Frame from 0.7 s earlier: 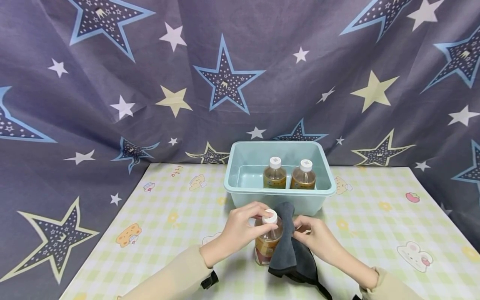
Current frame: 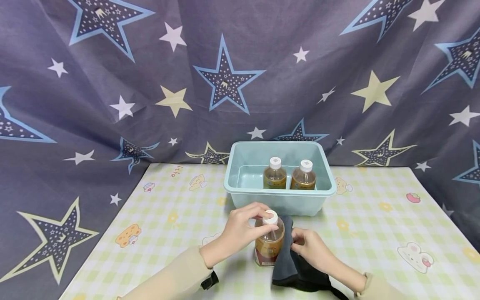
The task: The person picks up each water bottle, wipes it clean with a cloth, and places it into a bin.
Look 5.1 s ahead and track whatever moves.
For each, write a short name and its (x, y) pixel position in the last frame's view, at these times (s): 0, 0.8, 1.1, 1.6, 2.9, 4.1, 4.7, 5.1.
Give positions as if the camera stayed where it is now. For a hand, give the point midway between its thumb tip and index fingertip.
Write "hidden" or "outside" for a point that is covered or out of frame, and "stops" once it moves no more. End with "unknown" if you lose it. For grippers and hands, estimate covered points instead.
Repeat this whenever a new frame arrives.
right hand: (284, 244) (283, 246) (284, 240) (284, 235) (281, 246) (293, 245) stops

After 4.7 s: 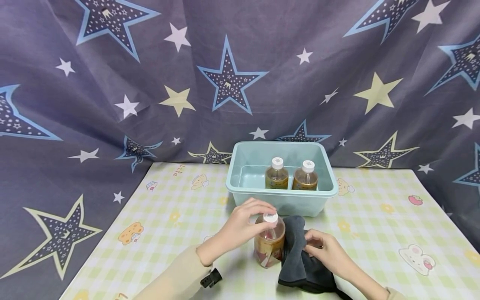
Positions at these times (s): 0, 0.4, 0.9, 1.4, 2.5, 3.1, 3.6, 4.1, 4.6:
dark grey cloth: (301, 262) (302, 262) (302, 262) (299, 254) (293, 257) (294, 266) (295, 266) (294, 256) (293, 252)
right hand: (296, 245) (295, 245) (295, 244) (294, 235) (287, 239) (285, 247) (286, 247) (287, 238) (287, 233)

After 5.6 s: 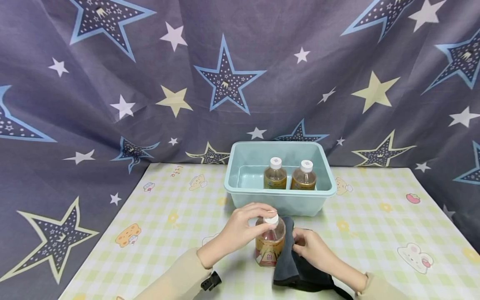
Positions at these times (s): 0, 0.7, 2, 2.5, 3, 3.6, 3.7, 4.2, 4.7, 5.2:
right hand: (285, 244) (285, 241) (285, 242) (282, 247) (288, 246) (297, 245) (298, 245) (298, 244) (298, 245) (297, 240)

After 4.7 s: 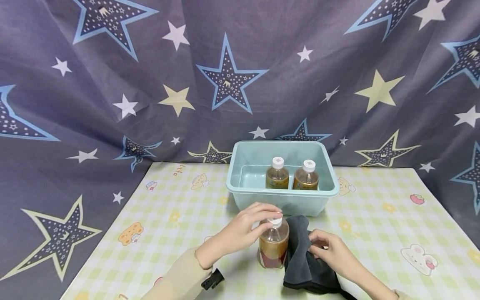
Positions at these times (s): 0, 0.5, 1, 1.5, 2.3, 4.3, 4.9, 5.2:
dark grey cloth: (305, 262) (303, 257) (299, 250) (296, 253) (299, 266) (298, 262) (299, 266) (299, 261)
right hand: (300, 245) (299, 241) (294, 234) (291, 236) (287, 248) (289, 244) (288, 246) (289, 243)

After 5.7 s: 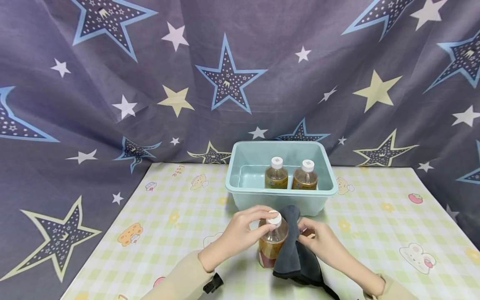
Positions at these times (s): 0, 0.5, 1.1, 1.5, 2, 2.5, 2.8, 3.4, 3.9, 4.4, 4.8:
dark grey cloth: (296, 252) (297, 259) (297, 265) (299, 264) (303, 262) (305, 261) (305, 261) (303, 255) (296, 248) (295, 252) (296, 258)
right hand: (291, 235) (289, 241) (287, 248) (290, 246) (297, 246) (300, 245) (300, 244) (298, 238) (292, 231) (289, 233) (288, 239)

